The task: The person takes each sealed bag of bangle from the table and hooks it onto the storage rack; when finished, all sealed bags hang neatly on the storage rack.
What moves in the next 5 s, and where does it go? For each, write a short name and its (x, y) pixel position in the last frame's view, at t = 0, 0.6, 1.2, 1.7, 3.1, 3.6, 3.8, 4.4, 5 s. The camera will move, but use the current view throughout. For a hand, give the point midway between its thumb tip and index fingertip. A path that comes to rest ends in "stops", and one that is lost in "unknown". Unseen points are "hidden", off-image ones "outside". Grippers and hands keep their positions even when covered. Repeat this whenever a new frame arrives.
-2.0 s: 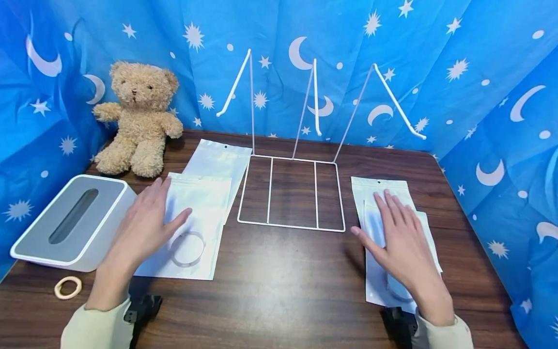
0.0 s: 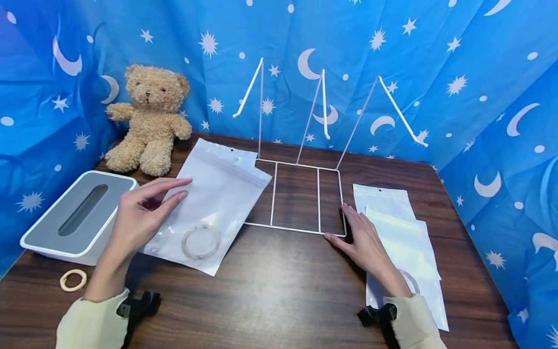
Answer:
sealed bag with brown bangle: (209, 206) (215, 175) (219, 169) (235, 150) (254, 102) stops
sealed bag with brown bangle: (244, 157) (244, 157) (244, 157) (244, 157) (244, 157) (244, 157) (215, 176) (210, 181) (219, 171)
left hand: (190, 190) (178, 166) (183, 159) (204, 136) (207, 146) (202, 177) (203, 181) (206, 180) (213, 169)

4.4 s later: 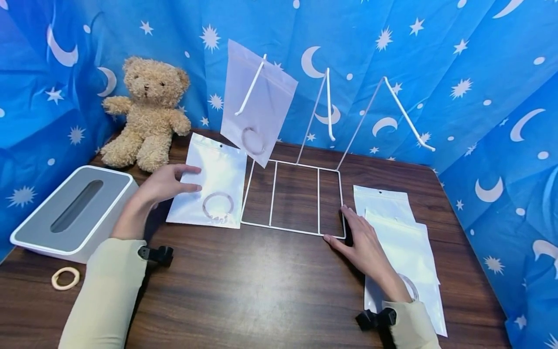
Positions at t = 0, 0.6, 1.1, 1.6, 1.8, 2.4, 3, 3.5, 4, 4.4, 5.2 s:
sealed bag with brown bangle: (211, 183) (222, 176) (270, 179) (300, 180) (295, 177) (300, 161) (309, 125) (309, 123) (315, 116) stops
left hand: (204, 179) (213, 168) (240, 175) (266, 176) (263, 173) (275, 156) (293, 123) (292, 121) (292, 132) (266, 152) (252, 203)

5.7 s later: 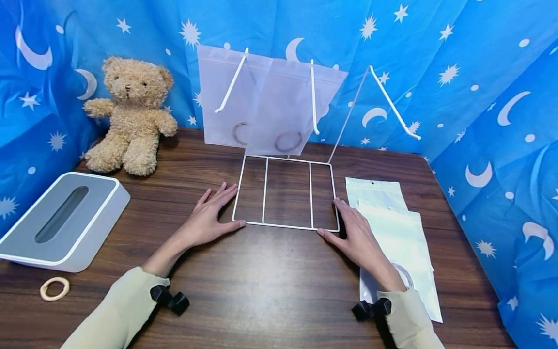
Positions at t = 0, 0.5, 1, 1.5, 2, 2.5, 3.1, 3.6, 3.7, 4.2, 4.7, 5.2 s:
sealed bag with dark bangle: (399, 256) (399, 256) (399, 256) (395, 252) (389, 229) (417, 208) (418, 197) (410, 192) (405, 188) (381, 149) (370, 127) (371, 126)
right hand: (331, 215) (350, 203) (414, 237) (414, 233) (409, 205) (445, 201) (443, 191) (433, 183) (428, 178) (405, 142) (394, 120) (392, 128)

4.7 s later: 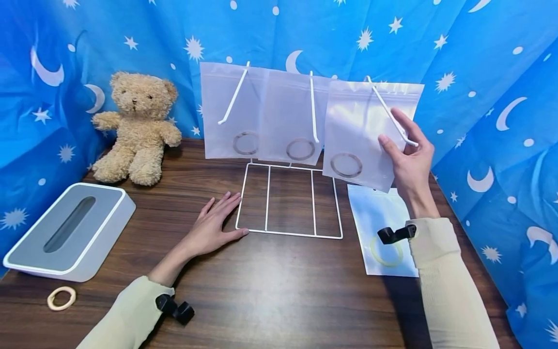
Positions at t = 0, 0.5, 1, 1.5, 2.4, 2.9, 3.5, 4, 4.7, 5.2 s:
sealed bag with yellow bangle: (382, 227) (382, 227) (382, 227) (382, 227) (407, 229) (406, 213) (362, 200) (326, 197) (324, 187) (314, 149)
right hand: (391, 126) (390, 134) (404, 186) (406, 218) (423, 219) (426, 214) (389, 206) (353, 201) (349, 191) (336, 155)

